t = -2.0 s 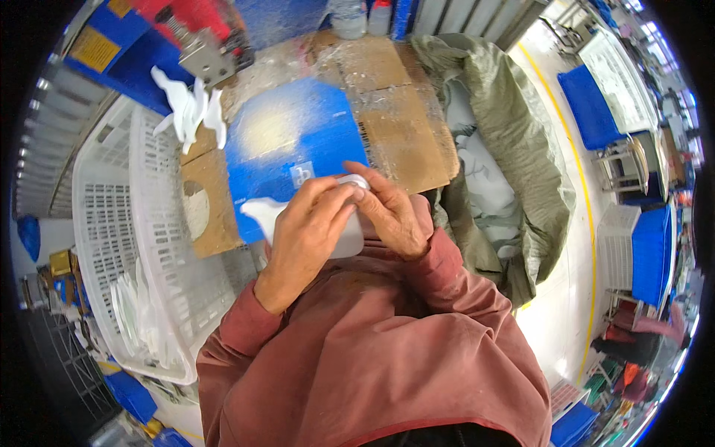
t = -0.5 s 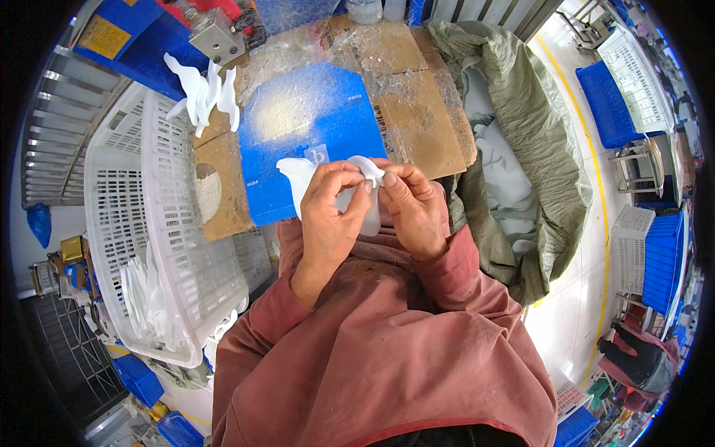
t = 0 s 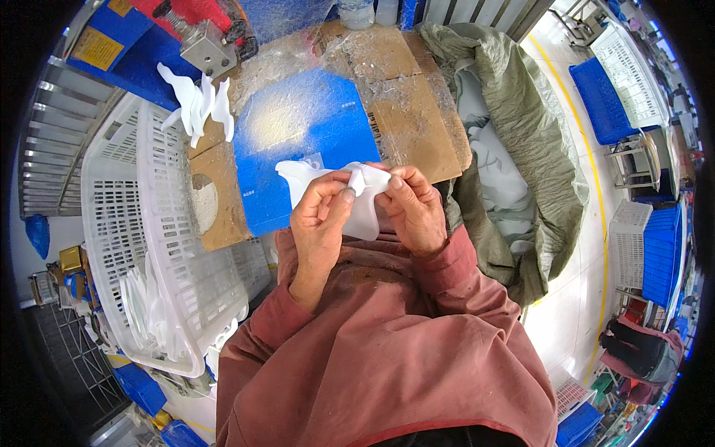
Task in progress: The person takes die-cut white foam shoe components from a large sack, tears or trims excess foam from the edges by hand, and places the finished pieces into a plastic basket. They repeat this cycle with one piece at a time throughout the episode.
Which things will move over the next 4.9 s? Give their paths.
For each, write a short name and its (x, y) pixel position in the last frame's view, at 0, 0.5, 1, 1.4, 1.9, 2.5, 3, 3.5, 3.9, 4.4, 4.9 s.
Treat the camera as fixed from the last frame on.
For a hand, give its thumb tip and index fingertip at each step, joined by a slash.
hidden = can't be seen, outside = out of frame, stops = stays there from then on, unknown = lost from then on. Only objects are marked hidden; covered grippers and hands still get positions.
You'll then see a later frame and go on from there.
white foam shoe panel: (349, 203) (354, 199) (366, 206) (379, 222) (410, 226) (419, 258) (428, 243) (420, 240) (328, 236) (110, 306) hidden
left hand: (350, 197)/(349, 190) (355, 200)/(351, 192) (357, 202)/(354, 195) (368, 186)/(374, 175) (399, 185)/(404, 162) (410, 233)/(416, 225) (378, 223)/(392, 210) (357, 235)/(376, 218) (255, 267)/(260, 240) (115, 350)/(109, 341) (103, 290)/(101, 277)
right hand: (397, 180)/(390, 177) (391, 188)/(381, 185) (384, 197)/(376, 188) (400, 196)/(405, 175) (446, 197)/(447, 183) (455, 228)/(452, 205) (489, 214)/(484, 203) (492, 214)/(492, 200) (407, 160)/(391, 139) (372, 178)/(362, 166) (423, 218)/(411, 210)

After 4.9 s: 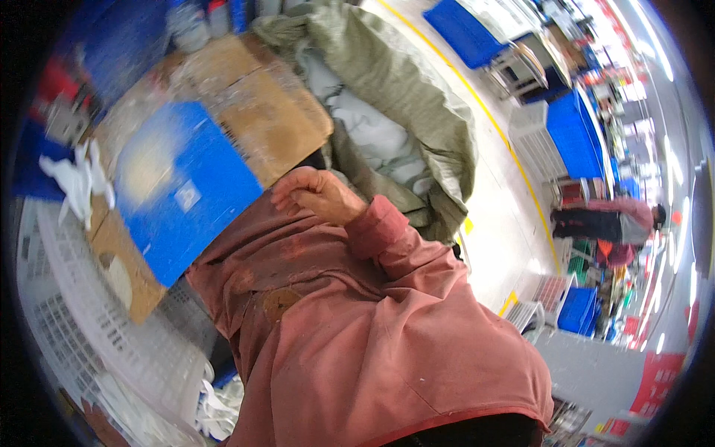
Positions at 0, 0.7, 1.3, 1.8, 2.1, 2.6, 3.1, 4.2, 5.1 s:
white foam shoe panel: hidden hidden hidden hidden hidden (442, 181) (327, 144) (289, 171) (278, 180)
left hand: (87, 411)/(79, 400) (314, 228)/(319, 204) (333, 215)/(336, 198) (338, 213)/(340, 201) (342, 213)/(342, 203) (338, 213)/(342, 197) (300, 184)/(297, 161) (213, 171)/(239, 161) (228, 196)/(225, 172)
right hand: (296, 196)/(282, 195) (420, 189)/(421, 184) (458, 182)/(458, 180) (408, 195)/(409, 194) (414, 199)/(416, 198) (470, 185)/(468, 182) (363, 175)/(356, 171) (346, 204)/(345, 190) (331, 168)/(323, 165)

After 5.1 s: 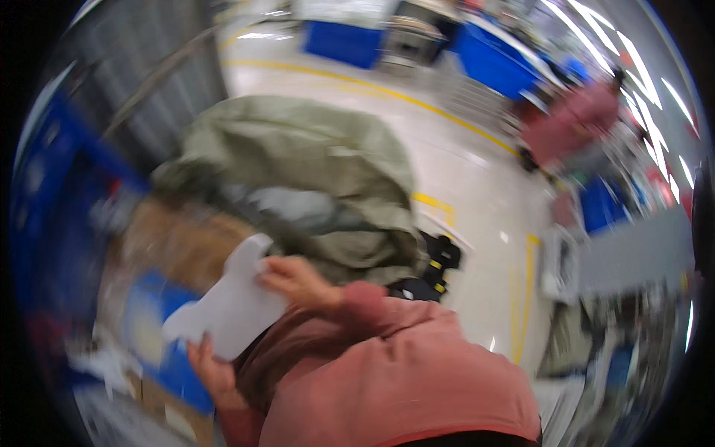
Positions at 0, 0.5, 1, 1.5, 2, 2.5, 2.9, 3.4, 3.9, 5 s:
white foam shoe panel: (232, 306) (197, 363) (170, 382) (168, 385) (155, 354) (148, 320) (152, 334) (160, 307) (177, 286) (230, 314)
left hand: (208, 335)/(197, 318) (178, 411)/(163, 401) (154, 434)/(145, 425) (151, 436)/(143, 429) (131, 409)/(125, 397) (118, 375)/(116, 366) (127, 391)/(122, 381) (128, 367)/(121, 355) (137, 344)/(130, 330) (125, 382)/(119, 380)
right hand: (261, 278)/(256, 276) (171, 336)/(170, 337) (135, 349)/(130, 345) (132, 351)/(133, 353) (126, 319)/(122, 316) (120, 284)/(118, 282) (119, 301)/(117, 302) (135, 273)/(131, 271) (158, 250)/(152, 247) (219, 276)/(213, 271)

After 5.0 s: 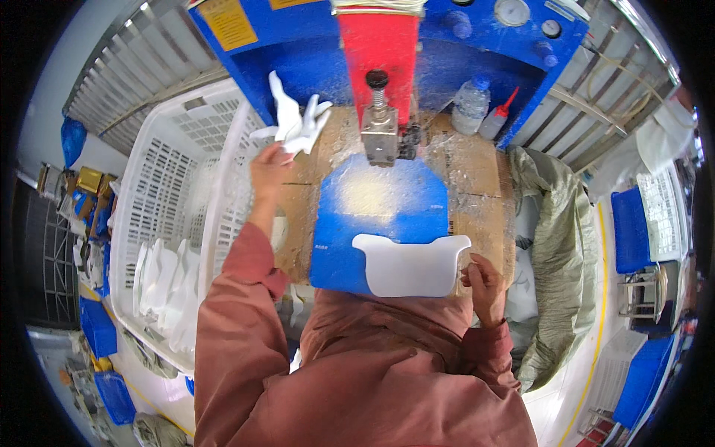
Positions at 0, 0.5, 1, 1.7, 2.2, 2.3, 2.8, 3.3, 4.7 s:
white foam shoe panel: (411, 268) (409, 256) (409, 256) (390, 279) (392, 281) (392, 282) (393, 280) (409, 285) (399, 279)
narrow white foam strip: (299, 139) (343, 203) (421, 295) (397, 248) (400, 247) (401, 248) (404, 247) (416, 255) (410, 252)
left hand: (283, 156)/(280, 147) (278, 232)/(276, 215) (362, 279)/(365, 269) (354, 243)/(355, 234) (356, 242)/(355, 236) (357, 243)/(355, 237) (356, 237)/(355, 227) (378, 244)/(380, 231) (433, 260)/(436, 248)
right hand: (470, 270)/(469, 258) (382, 281)/(383, 247) (421, 316)/(418, 285) (400, 274)/(391, 248) (398, 267)/(393, 247) (398, 267)/(392, 246) (398, 258)/(394, 248) (450, 257)/(451, 249) (457, 247)/(462, 239)

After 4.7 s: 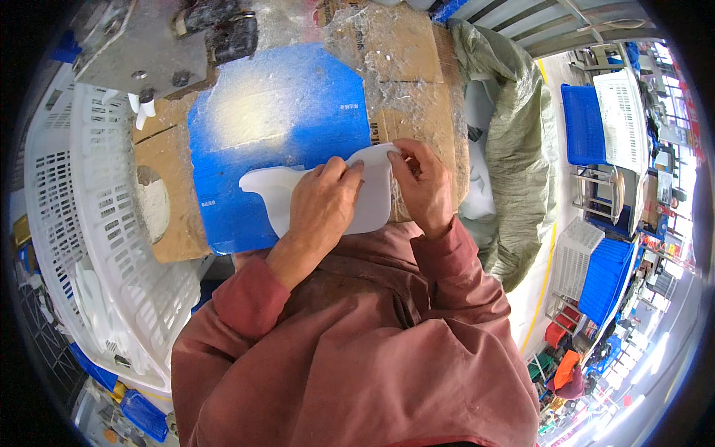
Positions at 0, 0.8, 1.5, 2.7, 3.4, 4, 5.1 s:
white foam shoe panel: (324, 199) (327, 196) (327, 195) (330, 213) (333, 260) (337, 254) hidden
narrow white foam strip: (324, 177) (326, 177) (325, 175) hidden (351, 234) (328, 238) hidden
left hand: (357, 182)/(358, 164) (358, 186)/(358, 166) (354, 182)/(358, 163) (310, 177)/(311, 153) (275, 270)/(260, 253) (259, 284)/(263, 260) (85, 339)/(73, 327)
right hand: (389, 159)/(395, 146) (401, 153)/(403, 151) (392, 149)/(395, 153) (346, 184)/(335, 165) (403, 243)/(398, 215) (424, 196)/(418, 173) (370, 224)/(360, 213)

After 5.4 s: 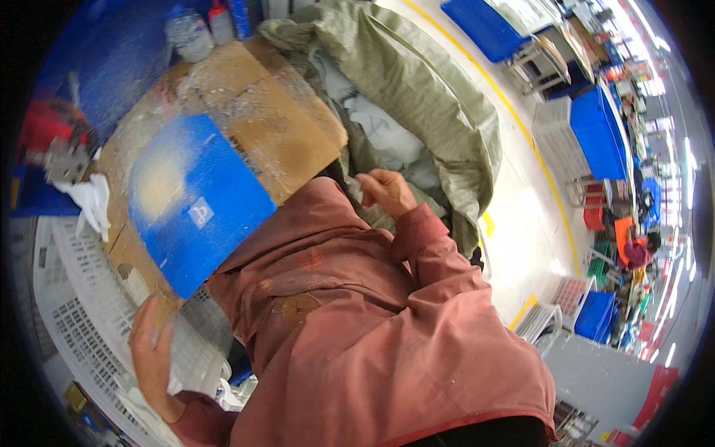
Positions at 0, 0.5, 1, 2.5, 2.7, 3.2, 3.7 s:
white foam shoe panel: hidden hidden hidden (392, 184) (371, 173) (274, 218) (225, 217)
left hand: (163, 329)/(152, 300) (310, 258)/(313, 234) (383, 219)/(391, 201) (371, 207)/(367, 191) (305, 180)/(333, 177) (228, 230)/(236, 208) (201, 254)/(194, 222)
right hand: (362, 182)/(363, 189) (402, 235)/(401, 223) (386, 235)/(388, 233) (421, 201)/(416, 194) (404, 198)/(397, 184) (314, 239)/(295, 229) (289, 235)/(264, 207)

